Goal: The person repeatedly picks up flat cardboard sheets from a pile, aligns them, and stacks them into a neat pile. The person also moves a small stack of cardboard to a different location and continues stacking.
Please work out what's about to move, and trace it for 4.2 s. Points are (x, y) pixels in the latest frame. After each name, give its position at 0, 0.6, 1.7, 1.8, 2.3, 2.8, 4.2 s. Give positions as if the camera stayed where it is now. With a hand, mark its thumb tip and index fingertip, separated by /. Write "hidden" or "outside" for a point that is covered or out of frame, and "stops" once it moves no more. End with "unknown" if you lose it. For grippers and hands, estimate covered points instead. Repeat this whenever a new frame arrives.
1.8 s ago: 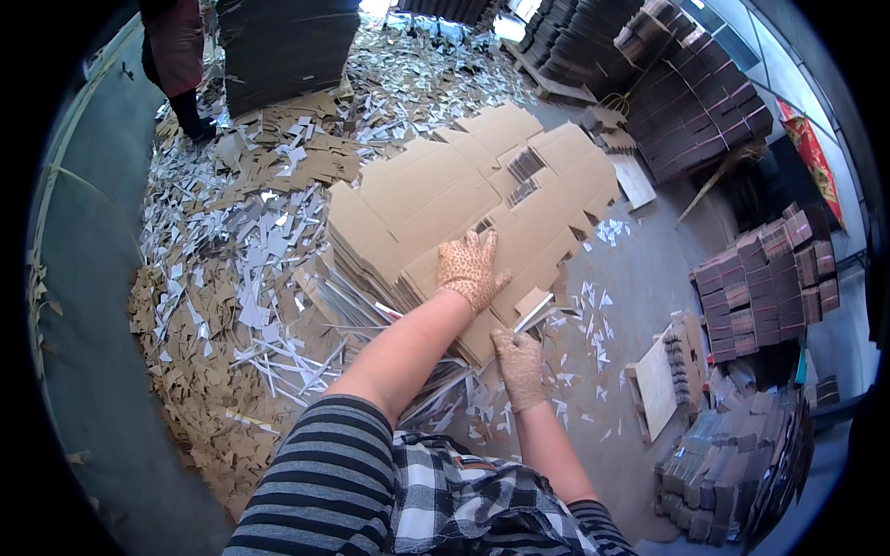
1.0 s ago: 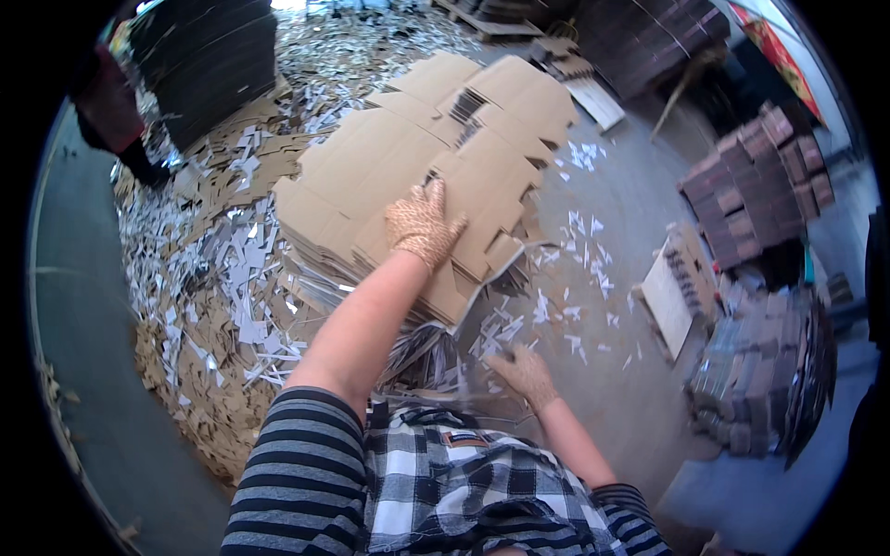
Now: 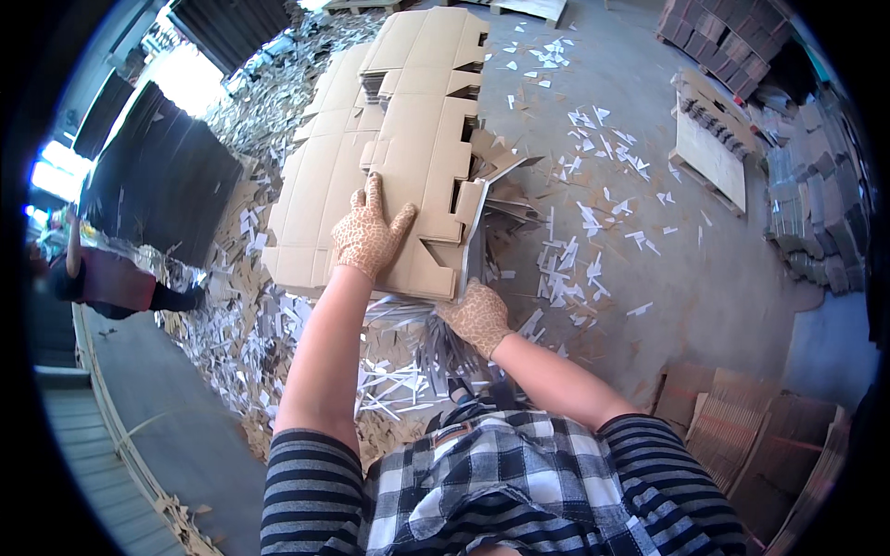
right hand: (438, 304)/(467, 296) (446, 309)/(469, 295) (458, 278)/(470, 274) (462, 280)/(471, 277) (456, 238)/(464, 234) (460, 244)/(470, 224) (504, 184)/(494, 192)

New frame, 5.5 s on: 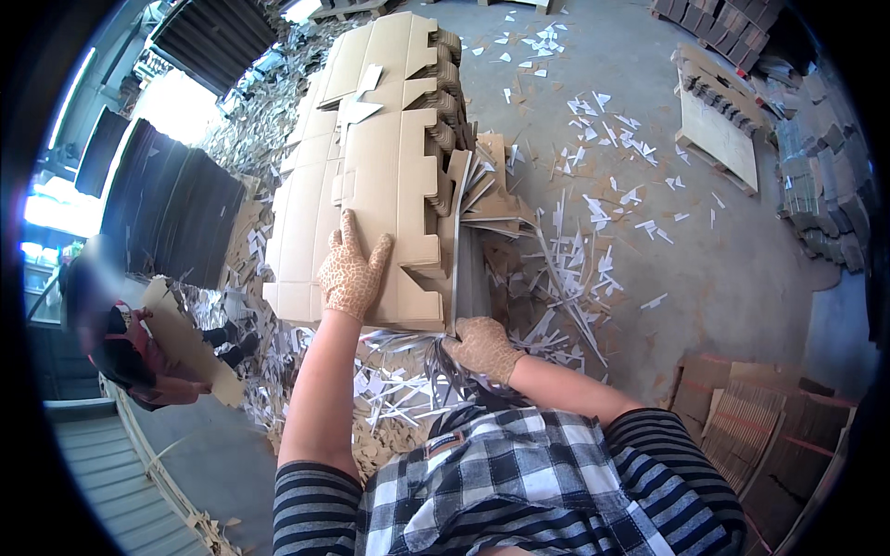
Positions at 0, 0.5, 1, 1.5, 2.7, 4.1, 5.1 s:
bunch of long white cardboard trim strips: (459, 299) (469, 326) (494, 322) hidden hidden hidden hidden
brown cardboard edge strip with tabs: hidden hidden hidden hidden hidden (439, 212) (456, 205)
right hand: (445, 343)/(456, 339) (455, 305)/(452, 319) (502, 283)/(523, 251) (451, 295)/(445, 278) (479, 227)/(466, 241) (469, 198)/(471, 180) (473, 198)/(473, 182)

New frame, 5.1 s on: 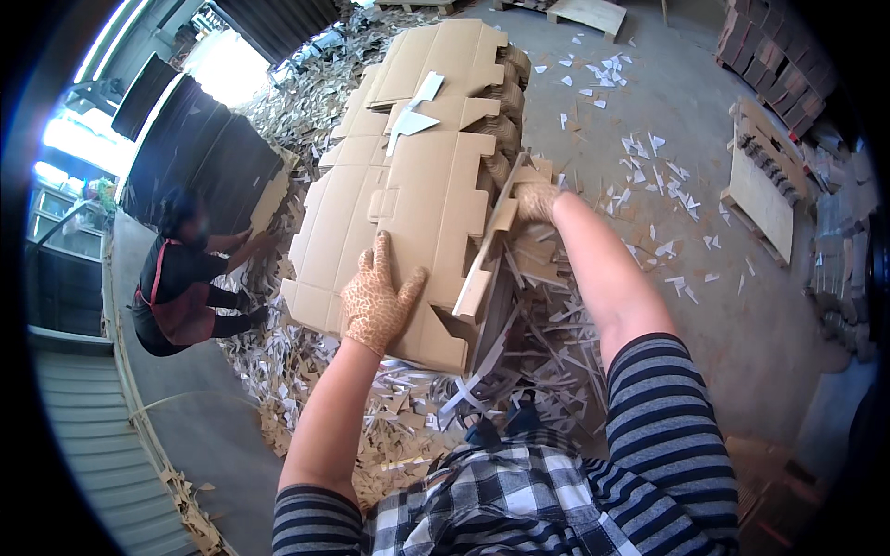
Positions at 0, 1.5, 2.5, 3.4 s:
brown cardboard edge strip with tabs: (491, 239) (508, 272) (508, 330) hidden
right hand: (510, 236)/(513, 219) (505, 280)/(494, 261) (485, 262)/(495, 208) (503, 319)/(511, 318)

